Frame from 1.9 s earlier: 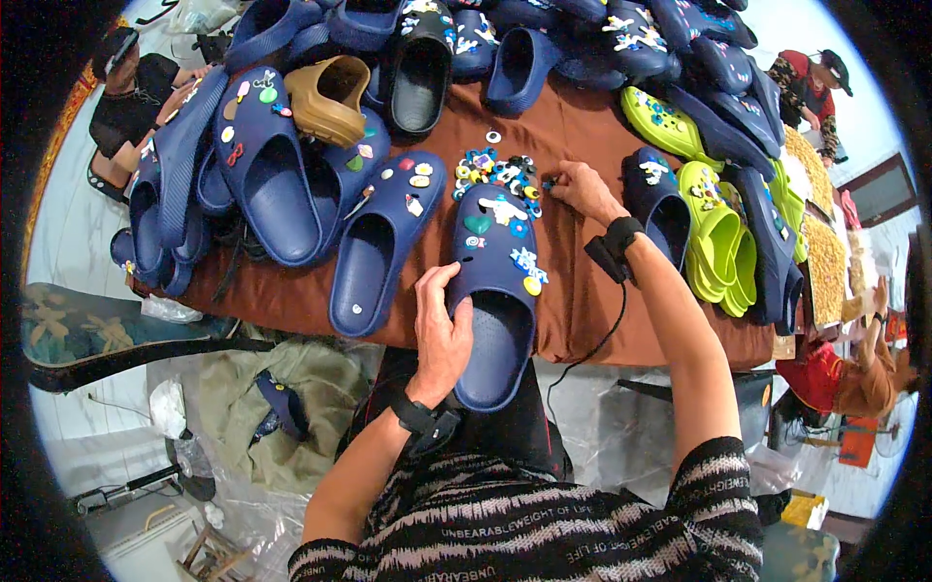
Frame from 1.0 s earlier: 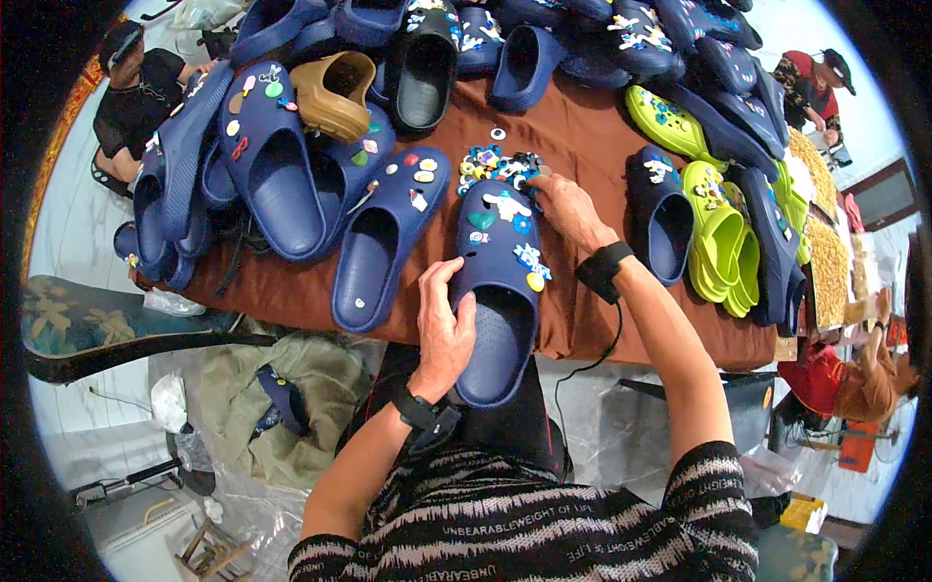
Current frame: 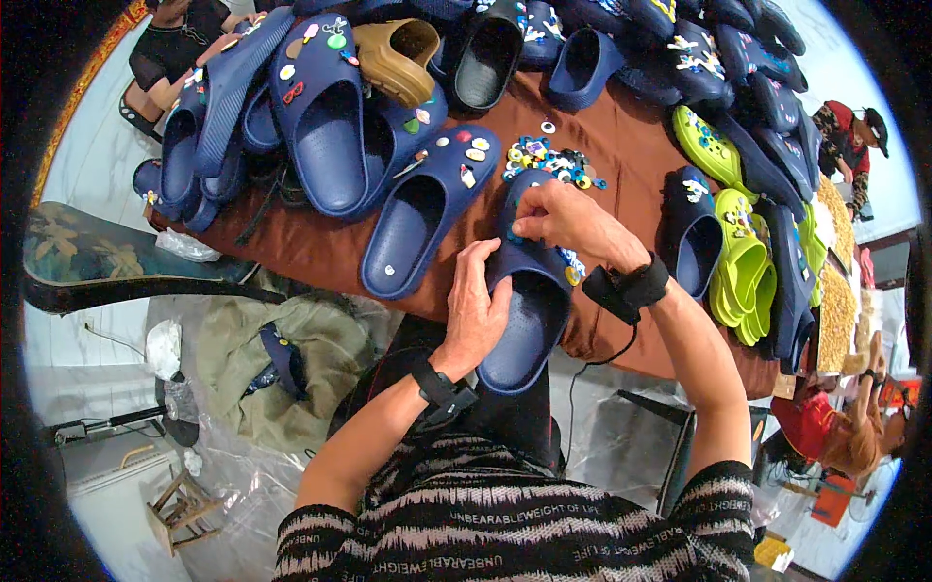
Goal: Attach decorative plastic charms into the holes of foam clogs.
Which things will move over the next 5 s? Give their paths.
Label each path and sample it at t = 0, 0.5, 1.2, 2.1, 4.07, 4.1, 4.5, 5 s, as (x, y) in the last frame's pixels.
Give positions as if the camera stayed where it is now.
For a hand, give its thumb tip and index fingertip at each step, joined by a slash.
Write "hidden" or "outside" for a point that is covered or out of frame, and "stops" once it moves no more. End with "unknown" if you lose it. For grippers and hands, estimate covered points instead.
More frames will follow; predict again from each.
blue flower charm: (515, 234) (509, 244) (512, 245) (512, 245) (512, 245) (512, 245) (529, 250) (535, 237)
right hand: (516, 229)/(525, 227) (512, 239)/(550, 229) (518, 224)/(535, 225) (480, 218)/(486, 215) (541, 242)/(531, 232) (545, 239)/(533, 227) (547, 242)/(526, 233) (533, 227)/(515, 217)

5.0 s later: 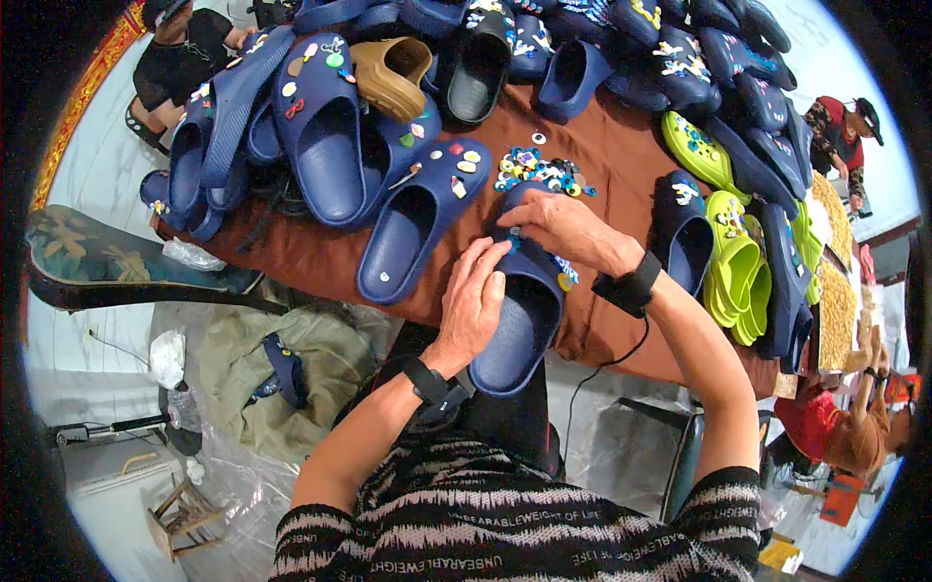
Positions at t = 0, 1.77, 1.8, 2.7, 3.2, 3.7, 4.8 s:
navy clog with white, green and yellow charms: (524, 288) (520, 285) (522, 286) (518, 283) (516, 285) (730, 234) (734, 235)
left hand: (497, 273)/(502, 244) (510, 272)/(503, 234) (508, 271)/(503, 234) (504, 267)/(494, 226) (502, 277)/(495, 233) (473, 297)/(477, 275) (494, 288)/(498, 276)
right hand: (523, 234)/(505, 225) (544, 327)/(577, 323) (538, 338)/(576, 330) (536, 315)/(568, 272) (536, 324)/(560, 316) (754, 270)/(757, 267) (589, 251)/(599, 247)

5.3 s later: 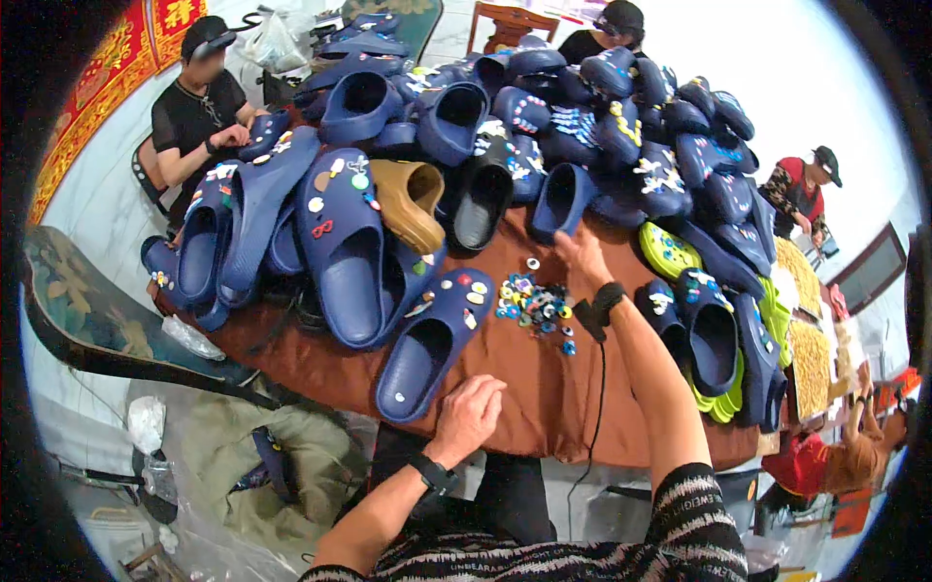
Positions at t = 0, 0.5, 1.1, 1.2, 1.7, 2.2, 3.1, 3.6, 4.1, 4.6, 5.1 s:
navy clog with small pink and blue charms: (562, 201) (558, 207) (548, 333) (536, 354) (521, 404) stops
left hand: (497, 393)/(500, 387) (493, 399)/(496, 392) (522, 407)/(496, 357) (522, 403)/(484, 351) (493, 416)/(482, 374) (502, 404)/(497, 357) (501, 408)/(501, 363) stops
right hand: (553, 236)/(559, 235) (570, 223)/(566, 227) (555, 415)/(570, 380) (542, 438)/(558, 400) (523, 466)/(531, 448) (546, 372)/(559, 370) (562, 363)/(560, 363) (569, 337)/(568, 335) (540, 334)/(552, 327) (539, 333)/(555, 333) (560, 334)/(569, 338)

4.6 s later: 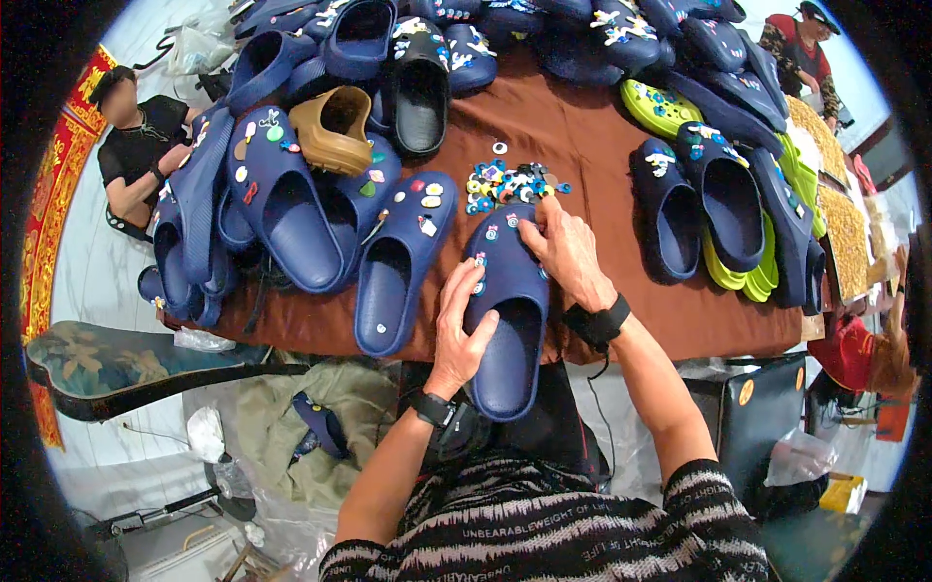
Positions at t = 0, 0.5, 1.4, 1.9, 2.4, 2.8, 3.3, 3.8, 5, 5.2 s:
right hand: (521, 222)/(542, 218) (545, 218)/(560, 221) (582, 214)/(585, 215) (559, 213)/(563, 209) (549, 182)/(556, 176) (555, 227)/(561, 208) (518, 191)/(522, 190) (505, 221)/(517, 212) (489, 233)/(495, 220) (487, 235)/(491, 218)

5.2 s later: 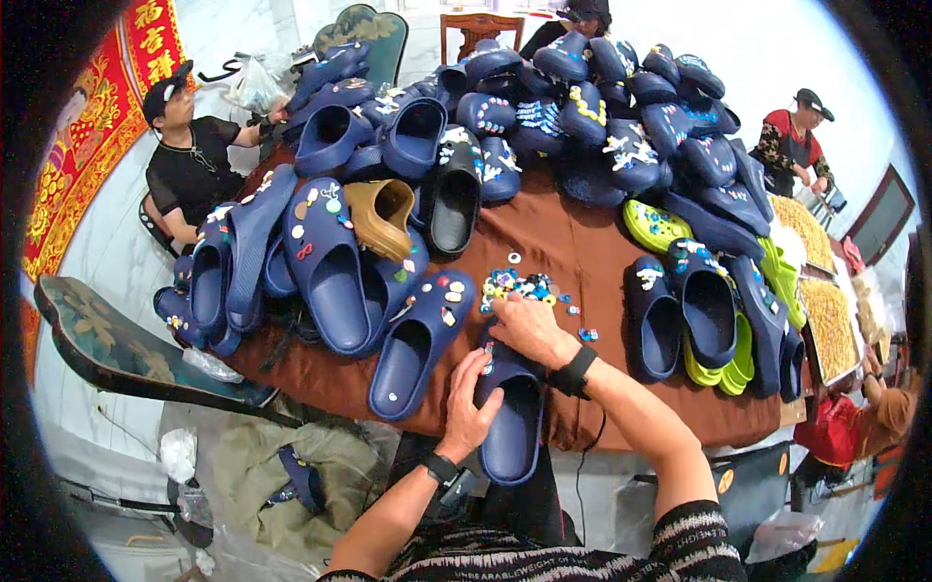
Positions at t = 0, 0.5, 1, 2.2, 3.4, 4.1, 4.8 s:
left hand: (499, 392)/(488, 356) (500, 391)/(491, 357) (502, 389)/(488, 351) (488, 384)/(456, 342) (492, 382)/(475, 341) (485, 381)/(475, 351) (491, 379)/(481, 348)
right hand: (495, 330)/(501, 316) (495, 333)/(490, 327) (552, 322)/(558, 318) (474, 367)/(470, 356) (505, 331)/(516, 328) (486, 343)/(495, 334) (512, 331)/(512, 324)

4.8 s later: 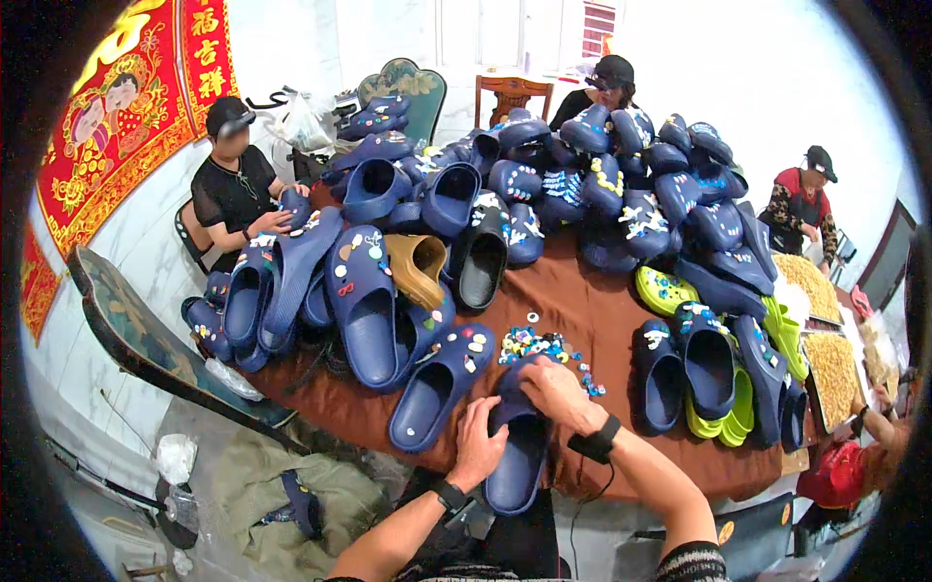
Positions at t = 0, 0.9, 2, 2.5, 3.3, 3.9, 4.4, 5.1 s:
navy clog with small pink and blue charms: (518, 432) (519, 432) (519, 429) (504, 445) (519, 431) (512, 441) stops
left hand: (502, 427)/(495, 398) (499, 426)/(494, 399) (496, 425)/(492, 398) (483, 448)/(484, 411) (493, 430)/(499, 395) (503, 440)/(497, 402) (509, 442)/(503, 408) (510, 442)/(501, 409)
right hand: (524, 385)/(525, 378) (531, 405)/(533, 403) (569, 395)/(571, 399) (586, 374)/(588, 372) (599, 393)/(600, 390) (587, 382)/(595, 383) (550, 382)/(553, 369) (561, 391)/(551, 384)

